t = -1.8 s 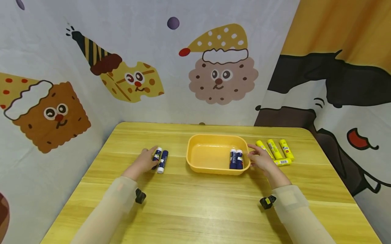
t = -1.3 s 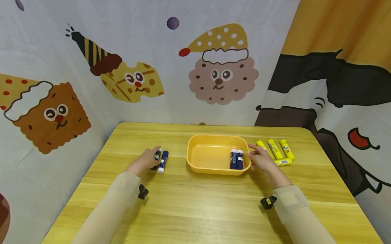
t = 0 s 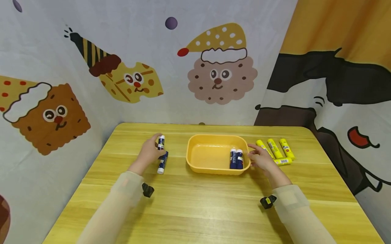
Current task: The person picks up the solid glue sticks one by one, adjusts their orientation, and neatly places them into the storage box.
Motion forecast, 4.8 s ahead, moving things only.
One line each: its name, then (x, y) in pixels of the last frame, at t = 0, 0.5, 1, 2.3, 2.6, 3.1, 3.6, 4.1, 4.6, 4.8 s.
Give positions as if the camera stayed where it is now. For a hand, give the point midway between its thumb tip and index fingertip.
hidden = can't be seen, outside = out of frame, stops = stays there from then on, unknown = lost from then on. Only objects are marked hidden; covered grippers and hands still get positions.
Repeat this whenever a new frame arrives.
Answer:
blue glue stick with white end: (161, 146) (172, 146) (186, 145) (216, 153) (221, 156) (226, 157) stops
left hand: (165, 142) (176, 141) (190, 141) (219, 148) (225, 150) (230, 154) stops

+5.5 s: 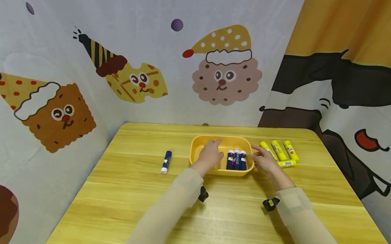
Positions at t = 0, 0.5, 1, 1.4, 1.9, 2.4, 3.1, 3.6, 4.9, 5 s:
blue glue stick with white end: (166, 162) (166, 162) (166, 162) (166, 162) (166, 162) (168, 162) (164, 158) (163, 153) (177, 140) (179, 140)
left hand: (224, 146) (206, 138) (181, 143) (169, 153) (168, 163) (167, 162) (168, 155) (166, 148) (177, 134) (179, 134)

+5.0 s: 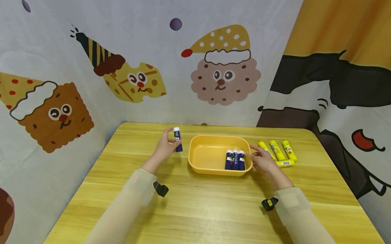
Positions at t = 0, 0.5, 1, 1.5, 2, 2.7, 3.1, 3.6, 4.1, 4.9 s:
blue glue stick with white end: (178, 140) (190, 140) (200, 141) (209, 146) (218, 152) (223, 157) (223, 158) (224, 158) (224, 158) (221, 159)
left hand: (178, 134) (190, 134) (203, 135) (213, 140) (222, 146) (226, 152) stops

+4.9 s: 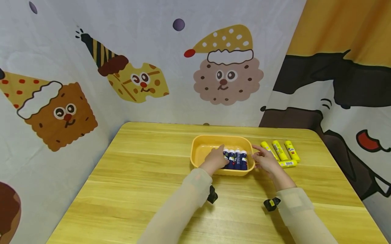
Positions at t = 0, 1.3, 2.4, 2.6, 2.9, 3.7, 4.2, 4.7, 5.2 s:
yellow glue stick: (269, 150) (269, 150) (269, 150) (269, 150) (269, 150) (265, 147) (261, 149) (260, 151) (261, 146)
left hand: (227, 153) (191, 147) stops
right hand: (253, 150) (253, 150) (263, 141) (276, 132) (272, 137) (269, 147) (263, 148) (262, 150) (266, 142)

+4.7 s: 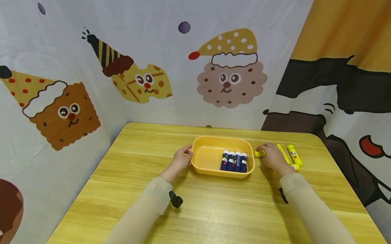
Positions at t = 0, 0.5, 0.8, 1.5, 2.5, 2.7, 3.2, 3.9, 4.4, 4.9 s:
yellow glue stick: (263, 154) (263, 149) (264, 148) (262, 147) (263, 143) (264, 143) (253, 144) (242, 149) (228, 150) (219, 154)
right hand: (264, 153) (268, 145) (265, 146) (263, 146) (263, 138) (264, 138) (254, 141) (241, 144) (227, 146) (218, 149)

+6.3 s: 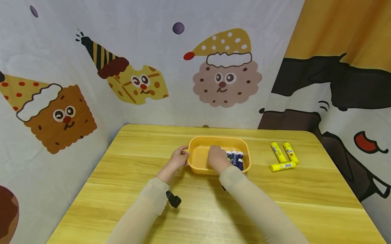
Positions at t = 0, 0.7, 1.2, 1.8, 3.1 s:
right hand: (214, 157) (210, 158) (206, 152) (234, 140) (293, 163)

